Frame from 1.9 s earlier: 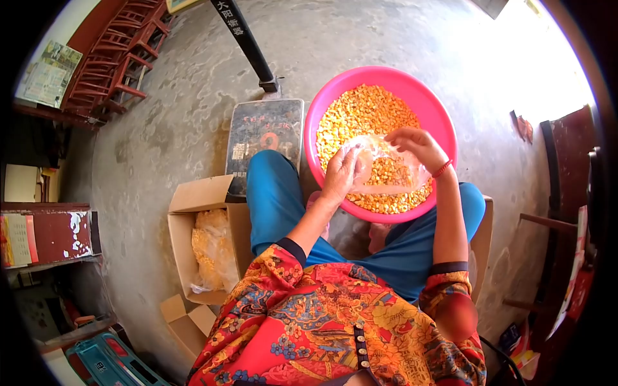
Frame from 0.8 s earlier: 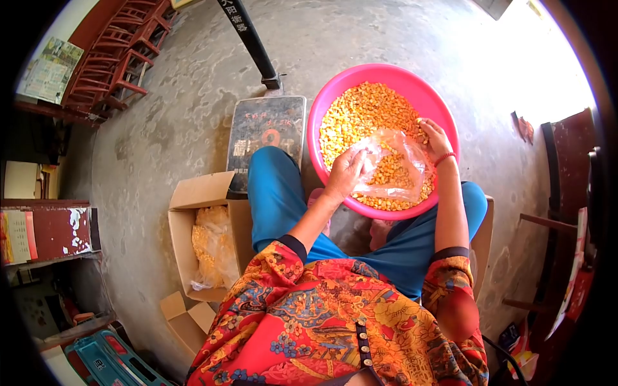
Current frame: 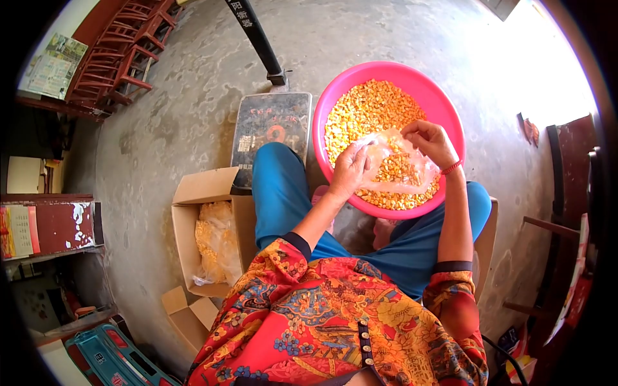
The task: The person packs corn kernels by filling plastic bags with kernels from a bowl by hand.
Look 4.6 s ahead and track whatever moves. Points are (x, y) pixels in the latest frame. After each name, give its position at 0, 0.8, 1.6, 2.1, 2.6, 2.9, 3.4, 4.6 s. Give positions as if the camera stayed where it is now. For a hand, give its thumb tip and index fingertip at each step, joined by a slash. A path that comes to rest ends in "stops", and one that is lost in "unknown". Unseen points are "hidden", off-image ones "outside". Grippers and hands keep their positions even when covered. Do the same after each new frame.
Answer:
left hand: (367, 147)/(374, 144) (376, 151)/(379, 145) (372, 149)/(378, 155) stops
right hand: (409, 139)/(404, 134) (422, 132)/(417, 128) (417, 133)/(415, 132) (455, 109)/(449, 108) (410, 138)/(400, 140) (427, 128)/(425, 120) (415, 134)/(412, 129) (415, 138)/(418, 128)

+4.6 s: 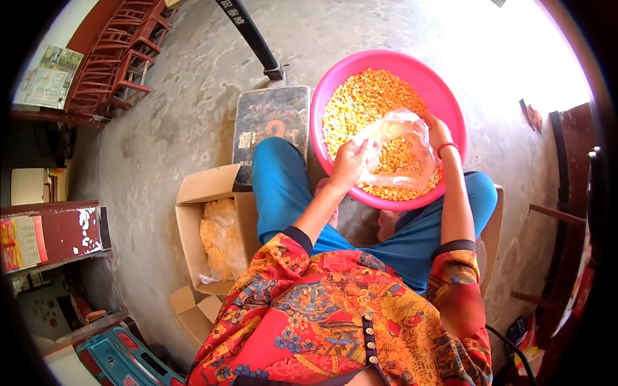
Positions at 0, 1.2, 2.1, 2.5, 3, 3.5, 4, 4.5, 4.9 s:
clear plastic bag: (397, 151) (395, 153) (394, 153) (393, 151) (391, 152) (402, 157) (411, 157) (409, 163) (410, 163)
left hand: (370, 140)/(377, 144) (371, 141)/(377, 147) (369, 139)/(376, 143) (365, 137)/(373, 142) (358, 131)/(368, 134) (385, 157)/(379, 150) (382, 162)/(375, 159) (374, 176)/(377, 167) (375, 177)/(379, 170)
right hand: (415, 126)/(418, 117) (401, 118)/(398, 126) (406, 129)/(404, 122) (435, 99)/(431, 103) (396, 116)/(389, 120) (395, 137)/(390, 131) (397, 162)/(393, 150) (391, 178)/(389, 170) (390, 178)/(389, 172)

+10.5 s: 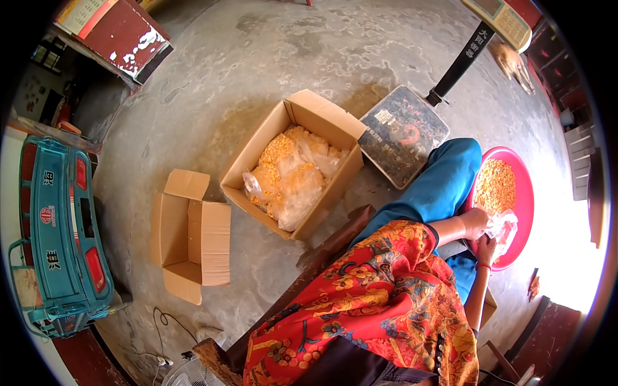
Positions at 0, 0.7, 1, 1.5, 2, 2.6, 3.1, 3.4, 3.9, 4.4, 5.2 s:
clear plastic bag: (502, 230) (502, 230) (502, 230) (503, 230) (502, 229) (502, 230) (502, 231) (503, 230) (500, 231) (510, 220) (523, 203)
left hand: (486, 230)/(491, 229) (486, 231)/(491, 229) (487, 231)/(492, 229) (491, 228)/(494, 226) (487, 229)/(495, 226) (491, 229)/(497, 226) (492, 228)/(491, 225) (494, 228)/(495, 223) (493, 214)/(491, 217) (513, 196)/(509, 201) (524, 177)/(523, 182)
right hand: (483, 233)/(485, 234) (483, 236)/(486, 233) (483, 235)/(486, 233) (483, 235)/(482, 232) (483, 235)/(484, 233) (483, 235)/(484, 232) (483, 234)/(482, 232) (484, 234)/(481, 232) (487, 239)/(485, 238) (516, 240)/(527, 235) (533, 227)/(536, 223)

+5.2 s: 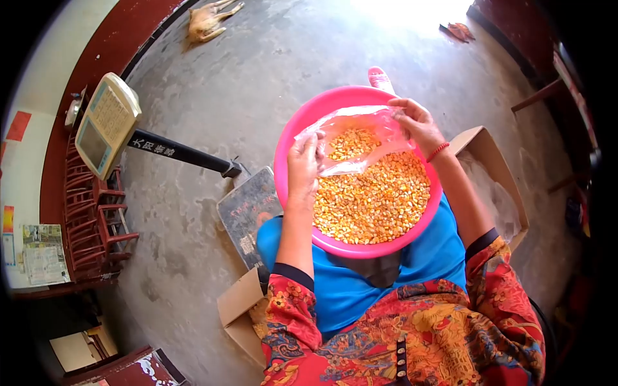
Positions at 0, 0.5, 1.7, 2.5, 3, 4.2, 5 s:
left hand: (314, 137)/(321, 137) (307, 132)/(320, 135) (322, 142)/(324, 132) (316, 141)/(322, 131) (320, 146)/(323, 136) (327, 157)/(318, 149) (322, 155)/(320, 152)
right hand: (396, 117)/(390, 101) (389, 173)/(391, 144) (388, 168)/(380, 158) (376, 186)/(369, 182) (323, 206)/(309, 195) (354, 204)/(349, 212) (349, 151)/(338, 146)

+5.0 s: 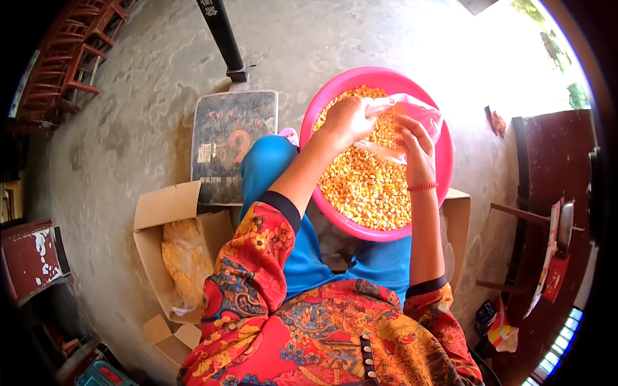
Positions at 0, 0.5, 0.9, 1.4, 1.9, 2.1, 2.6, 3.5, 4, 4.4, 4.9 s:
left hand: (375, 116)/(372, 112) (373, 117)/(368, 109) (373, 115)/(368, 108) (372, 116)/(375, 108) (372, 112)/(372, 114) (373, 118)/(371, 109) (369, 112)/(367, 115) (372, 113)/(369, 113) (392, 110)/(391, 82) (380, 121)/(381, 111) (373, 118)/(384, 102)
right hand: (404, 131)/(396, 120) (343, 182)/(338, 164) (352, 189)/(352, 185) (382, 172)/(376, 175) (427, 120)/(417, 112) (418, 116)/(410, 106) (359, 178)/(355, 165) (370, 169)/(365, 173) (380, 164)/(374, 167) (374, 168)/(368, 169) (372, 169)/(367, 176)

